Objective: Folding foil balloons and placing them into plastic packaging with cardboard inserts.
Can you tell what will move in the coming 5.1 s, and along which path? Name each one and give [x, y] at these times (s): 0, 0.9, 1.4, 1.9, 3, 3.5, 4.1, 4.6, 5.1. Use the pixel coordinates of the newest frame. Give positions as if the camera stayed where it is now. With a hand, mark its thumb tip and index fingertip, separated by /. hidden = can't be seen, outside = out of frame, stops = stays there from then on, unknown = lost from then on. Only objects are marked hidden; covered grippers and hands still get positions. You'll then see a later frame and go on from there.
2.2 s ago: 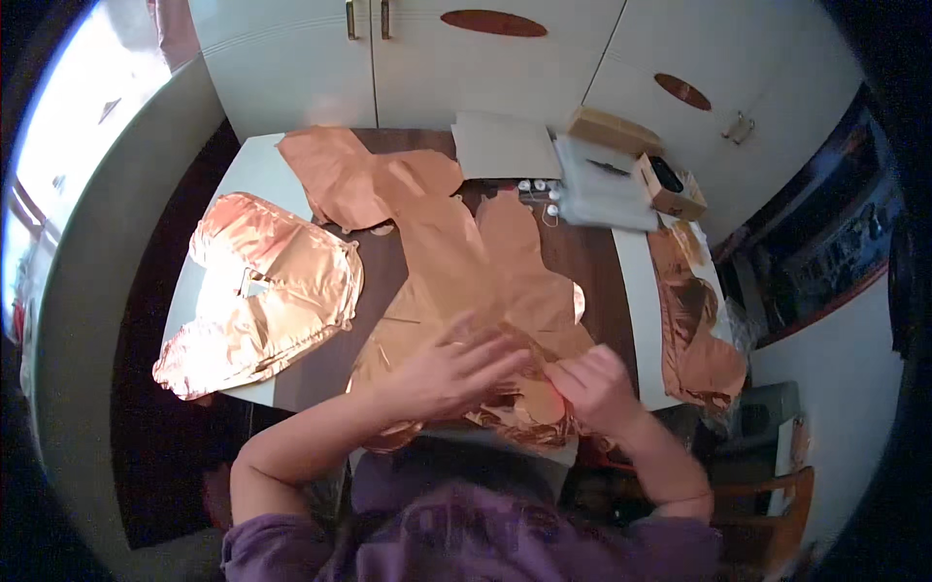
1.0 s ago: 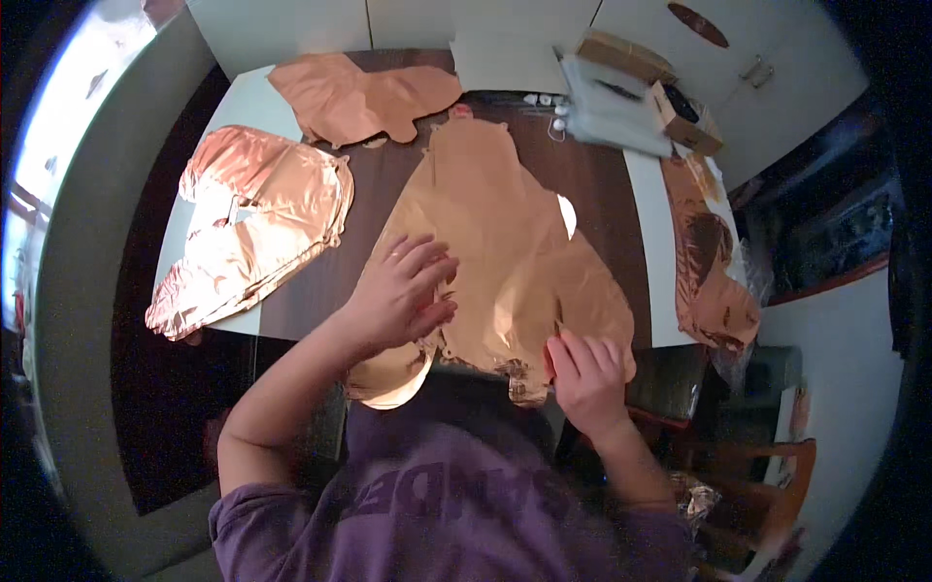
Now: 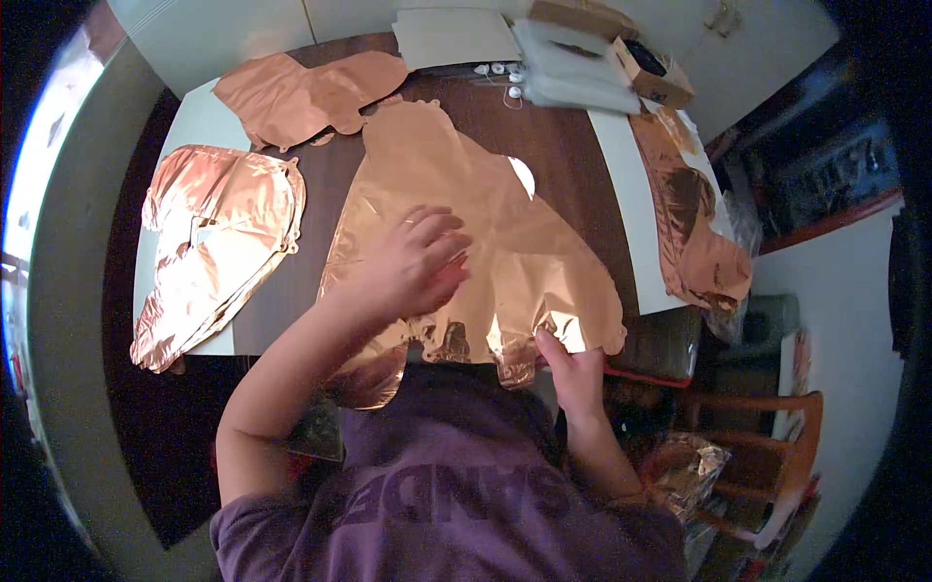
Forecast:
rose-gold number 4 foil balloon: [463, 250] [462, 243] [461, 242] [460, 243] [458, 248] [458, 250] [459, 246] [453, 243] [444, 239]
left hand: [458, 278]/[460, 243] [475, 290]/[492, 260] [473, 300]/[491, 259] [477, 297]/[493, 257] [455, 297]/[496, 252] [482, 297]/[503, 267] [481, 286]/[507, 259] [453, 282]/[454, 229] [454, 287]/[445, 232]
right hand: [540, 332]/[547, 314] [554, 323]/[571, 308] [566, 317]/[560, 320] [569, 318]/[571, 311] [513, 316]/[509, 267] [514, 317]/[510, 273] [531, 351]/[516, 322] [546, 250]/[543, 218] [490, 195]/[488, 196]

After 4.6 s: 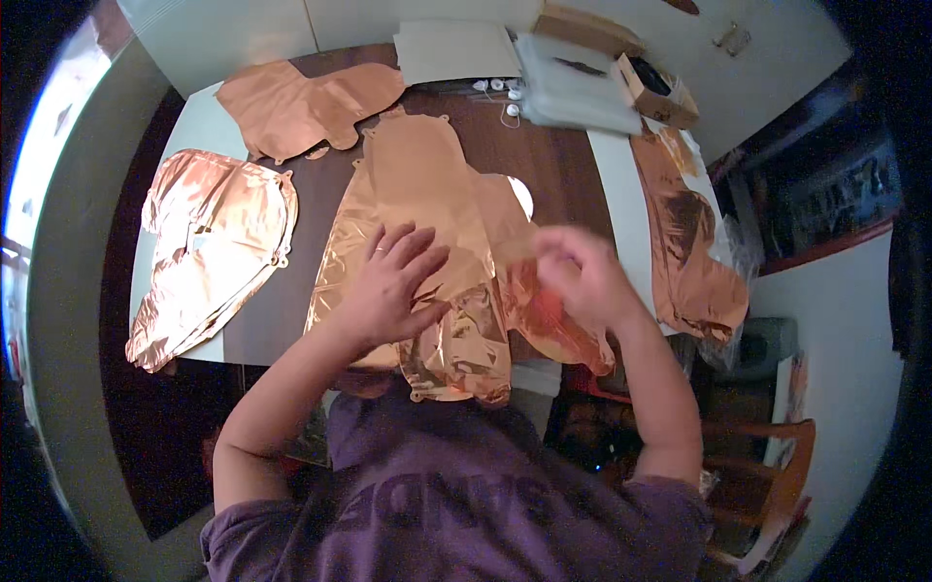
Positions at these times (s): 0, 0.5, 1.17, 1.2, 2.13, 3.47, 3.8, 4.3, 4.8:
rose-gold number 4 foil balloon: [444, 265] [436, 260] [435, 260] [436, 261] [444, 255] [451, 258] [454, 258] [457, 260] [464, 259]
left hand: [443, 303]/[446, 251] [443, 308]/[437, 253] [431, 300]/[424, 245] [419, 297]/[410, 243] [377, 279]/[378, 227] [438, 213]/[410, 160] [440, 220]/[415, 168] [459, 244]/[449, 176] [464, 282]/[467, 219]
right hand: [537, 277]/[536, 244] [485, 217]/[483, 218] [473, 244]/[460, 199] [476, 246]/[465, 201] [489, 240]/[487, 197] [492, 241]/[490, 201] unknown

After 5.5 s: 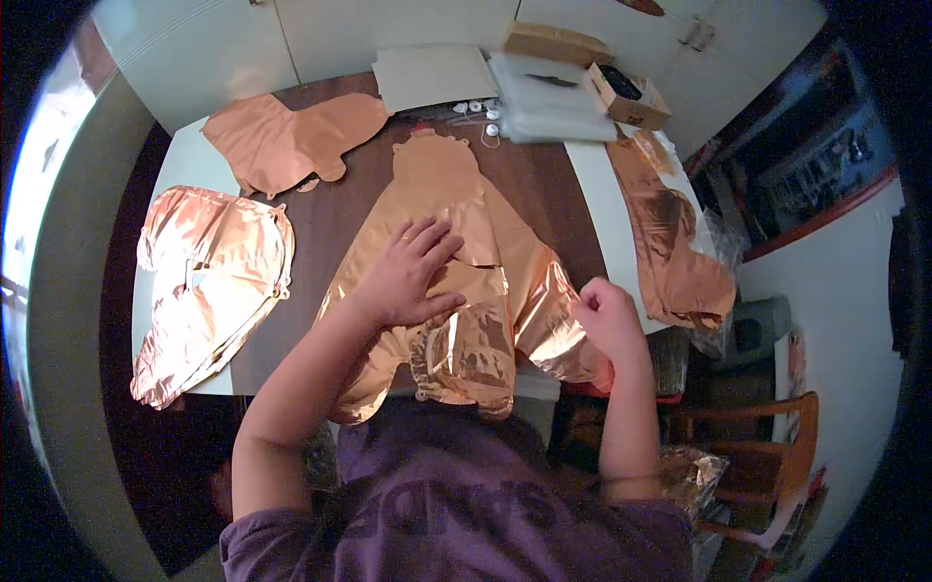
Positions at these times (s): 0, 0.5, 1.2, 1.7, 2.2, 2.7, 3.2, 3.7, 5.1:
rose-gold number 4 foil balloon: [457, 282] [444, 280] [433, 281] [433, 284] [433, 281] [432, 284] [416, 289] [444, 278] [451, 270]
left hand: [458, 299]/[457, 237] [447, 282]/[455, 237] [404, 262]/[407, 222] [420, 267]/[417, 222] [483, 224]/[483, 195] [432, 223]/[426, 186] [351, 400]/[346, 397] [426, 324]/[413, 269] [441, 301]/[418, 239]
right hand: [567, 305]/[578, 304] [526, 255]/[529, 235] [468, 274]/[482, 226] [466, 277]/[478, 225] [462, 298]/[481, 242] [467, 334]/[483, 271] [474, 332]/[484, 268] [493, 315]/[480, 269] [445, 378]/[431, 340]

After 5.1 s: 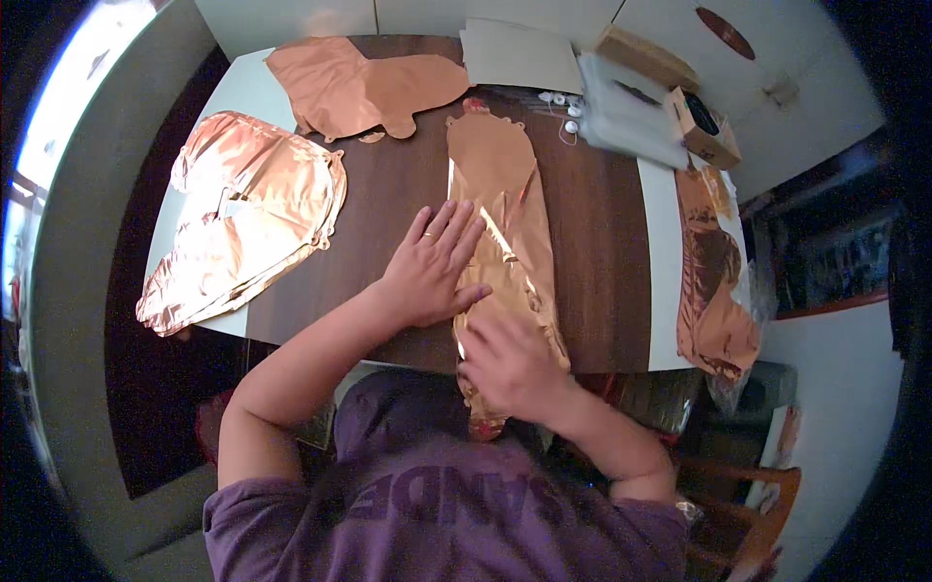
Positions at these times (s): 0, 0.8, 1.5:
left hand: [485, 288]/[476, 218] [495, 236]/[478, 170] [496, 309]/[479, 234]

